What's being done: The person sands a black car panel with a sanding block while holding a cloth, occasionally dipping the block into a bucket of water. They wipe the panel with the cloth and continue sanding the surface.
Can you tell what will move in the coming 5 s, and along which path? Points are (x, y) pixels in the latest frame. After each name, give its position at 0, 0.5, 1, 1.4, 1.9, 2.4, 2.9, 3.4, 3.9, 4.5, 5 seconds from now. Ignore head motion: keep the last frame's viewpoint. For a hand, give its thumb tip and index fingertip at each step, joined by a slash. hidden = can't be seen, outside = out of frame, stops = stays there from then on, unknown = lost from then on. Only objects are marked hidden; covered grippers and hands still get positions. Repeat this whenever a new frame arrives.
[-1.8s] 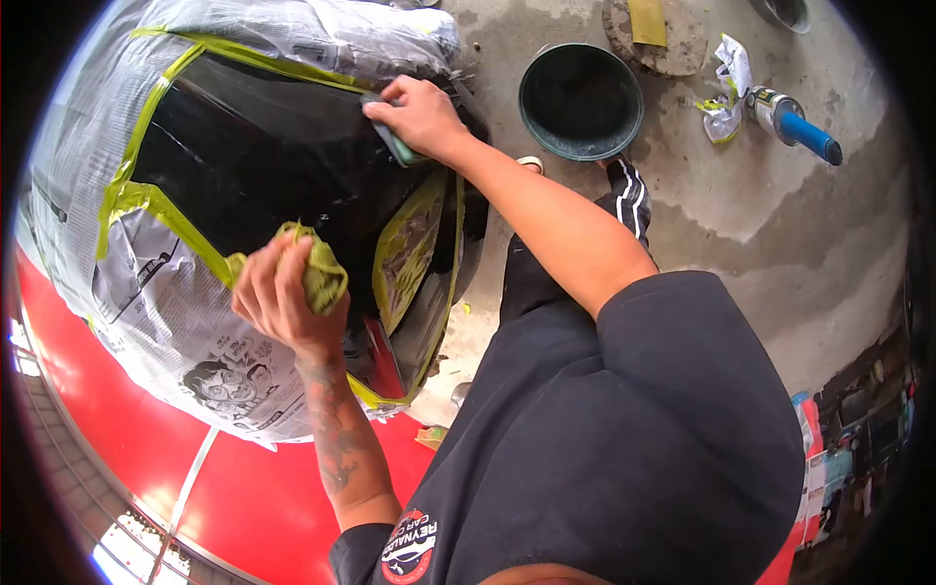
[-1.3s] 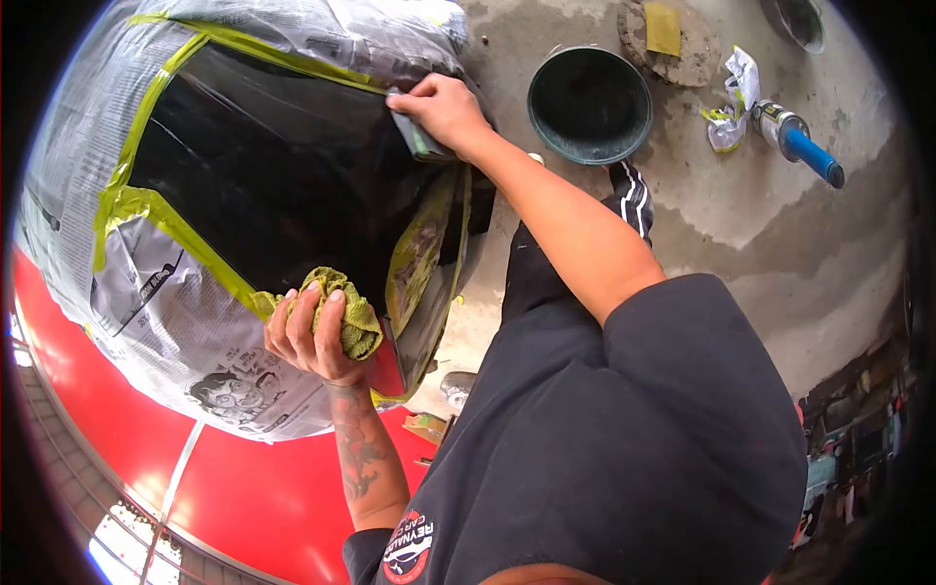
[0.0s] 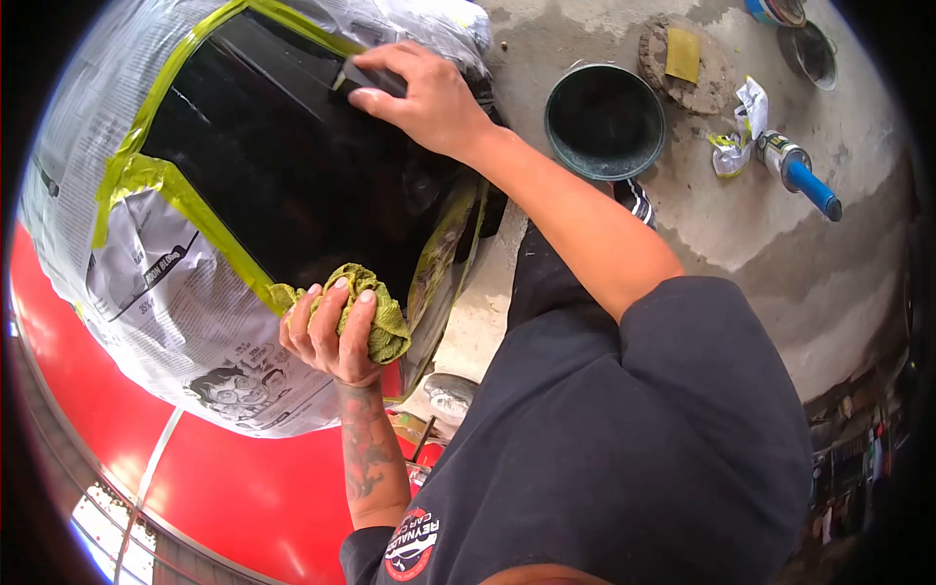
dark gray sanding block: (371, 82) (267, 27) (244, 19) (232, 31) (229, 64) (313, 81) (235, 25) (448, 117) (470, 128) (463, 116) (499, 116)
yellow-green cloth: (367, 313) (364, 312) (365, 313) (365, 314) (364, 314) (364, 314) (364, 313) (367, 313) (368, 310) (361, 268) (358, 280)
left hand: (387, 300)/(368, 294) (387, 299)/(364, 294) (386, 299)/(366, 296) (386, 296)/(364, 293) (386, 299)/(365, 294) (382, 300)/(364, 295) (387, 300)/(365, 296) (393, 300)/(362, 297) (373, 287)/(359, 291) (372, 249)/(352, 249) (354, 266)/(342, 261)
right hand: (356, 102)/(361, 65) (256, 36)/(272, 21) (237, 29)/(254, 16) (225, 37)/(236, 20) (225, 77)/(238, 45) (294, 100)/(300, 63) (235, 28)/(252, 14) (431, 125)/(443, 109) (456, 118)/(467, 112) (453, 117)/(467, 108) (490, 112)/(499, 108)

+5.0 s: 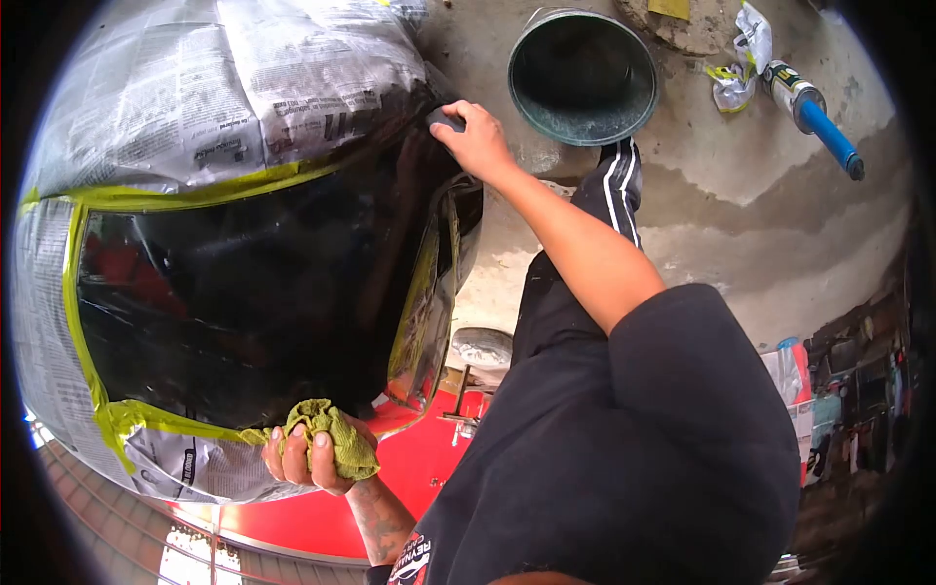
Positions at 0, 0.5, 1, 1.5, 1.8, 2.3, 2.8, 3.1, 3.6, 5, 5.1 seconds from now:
dark gray sanding block: (446, 124) (413, 167) (447, 129) (420, 165) (464, 137) (465, 165) (476, 154) (464, 138) (442, 137) (464, 134) (474, 145)
right hand: (433, 125)/(445, 112) (393, 167)/(412, 144) (425, 137)/(438, 123) (411, 173)/(423, 149) (451, 142)/(464, 133) (456, 160)/(471, 148) (469, 154)/(482, 153) (457, 139)/(470, 133) (433, 144)/(448, 127) (453, 145)/(458, 123) (460, 150)/(466, 131)

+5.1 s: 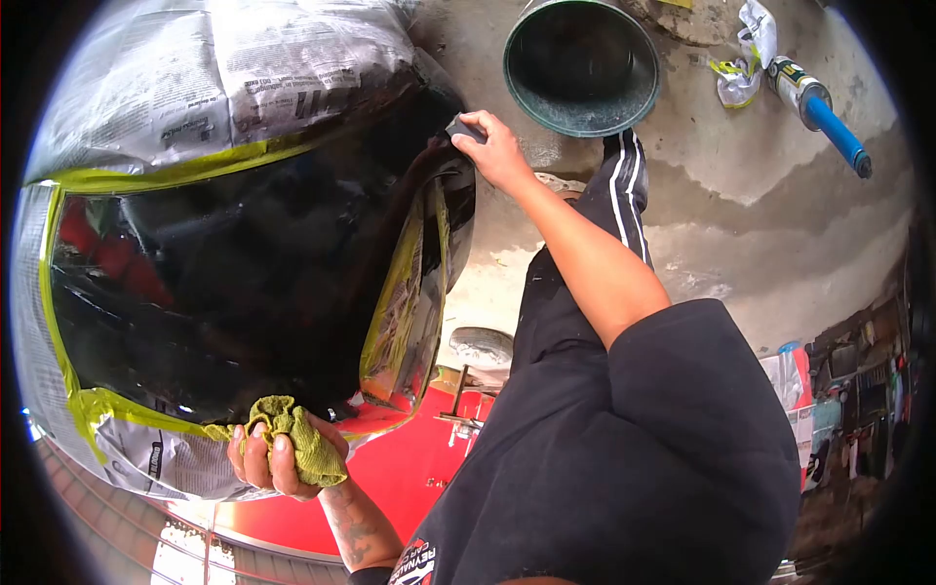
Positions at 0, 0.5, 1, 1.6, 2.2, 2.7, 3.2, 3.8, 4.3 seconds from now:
dark gray sanding block: (465, 132) (419, 115) (413, 148) (377, 177) (432, 155) (471, 150) (445, 169) (457, 160) (461, 160)
right hand: (449, 137)/(457, 117) (406, 123)/(420, 102) (388, 136)/(408, 120) (365, 192)/(382, 161) (419, 162)/(435, 141) (458, 152)/(471, 135) (436, 185)/(450, 156) (447, 165)/(468, 147) (448, 171)/(467, 151)

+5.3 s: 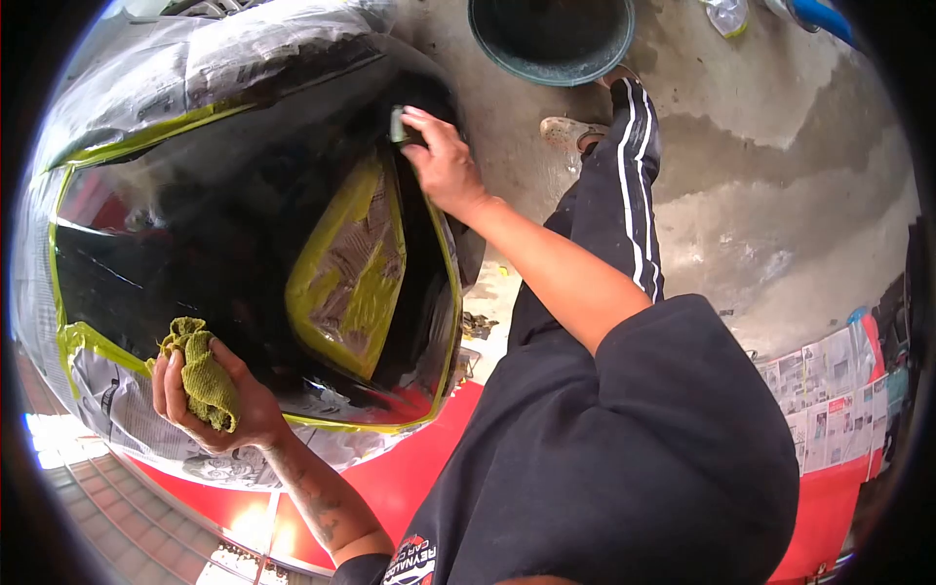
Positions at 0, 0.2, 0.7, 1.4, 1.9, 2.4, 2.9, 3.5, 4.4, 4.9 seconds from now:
dark gray sanding block: (405, 129) (392, 127) (436, 125) (432, 124) (388, 120) (381, 119) (382, 116) (396, 125) (388, 121) (387, 119)
right hand: (407, 150)/(407, 120) (394, 149)/(393, 115) (427, 138)/(432, 110) (424, 139)/(435, 113) (394, 135)/(395, 106) (383, 137)/(381, 109) (384, 135)/(383, 106) (395, 143)/(402, 115) (382, 136)/(387, 107) (383, 131)/(390, 105)

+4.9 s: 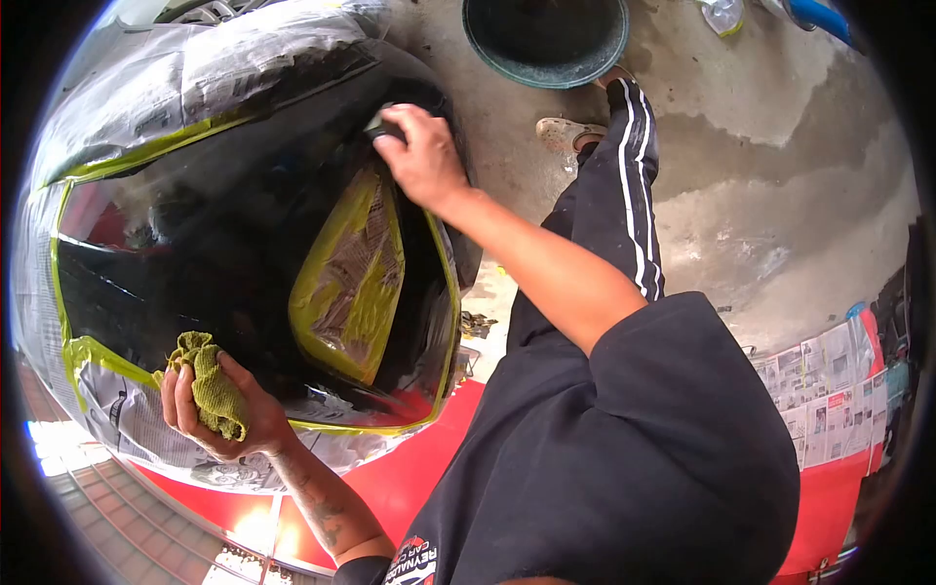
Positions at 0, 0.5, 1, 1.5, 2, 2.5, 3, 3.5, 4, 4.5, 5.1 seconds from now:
dark gray sanding block: (383, 129) (398, 103) (330, 154) (292, 168) (255, 253) (289, 214) (330, 145) (408, 101) (433, 107) (349, 106) (337, 120)
right hand: (380, 141)/(386, 115) (389, 108)/(396, 94) (319, 175)/(322, 144) (289, 198)/(280, 162) (265, 283)/(226, 242) (293, 249)/(270, 203) (315, 160)/(328, 134) (394, 105)/(408, 94) (411, 101)/(423, 94) (329, 108)/(344, 84) (308, 109)/(334, 95)

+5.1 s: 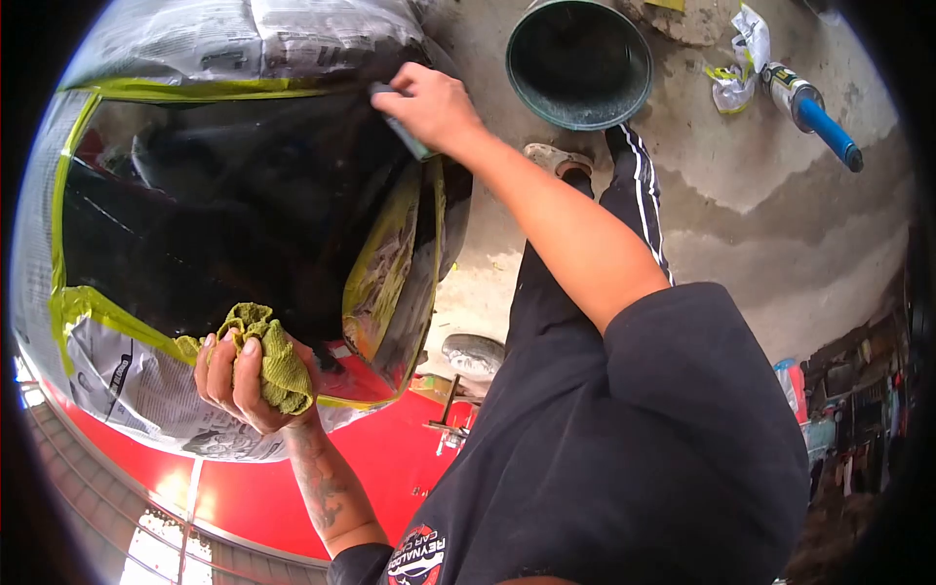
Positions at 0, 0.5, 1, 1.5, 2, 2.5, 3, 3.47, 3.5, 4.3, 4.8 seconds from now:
dark gray sanding block: (398, 117) (375, 131) (289, 124) (274, 142) (200, 177) (177, 195) (100, 156) (218, 145) (220, 144) (365, 113) (428, 89)
yellow-green cloth: (273, 357) (272, 356) (274, 357) (271, 358) (270, 358) (160, 274) (296, 372) stops
left hand: (272, 328)/(246, 338) (274, 332)/(247, 342) (273, 330)/(247, 341) (272, 329)/(249, 341) (283, 333)/(248, 343) (165, 266)/(131, 255) (309, 352)/(286, 361) (318, 351)/(284, 360) (317, 351)/(285, 360) (301, 350)/(279, 359) (305, 347)/(279, 362)
right hand: (378, 100)/(398, 91) (350, 108)/(377, 94) (280, 141)/(295, 107) (271, 176)/(262, 131) (204, 206)/(176, 166) (188, 222)/(158, 185) (103, 188)/(92, 150) (233, 174)/(216, 126) (225, 174)/(208, 125) (354, 121)/(367, 96) (409, 90)/(425, 77)

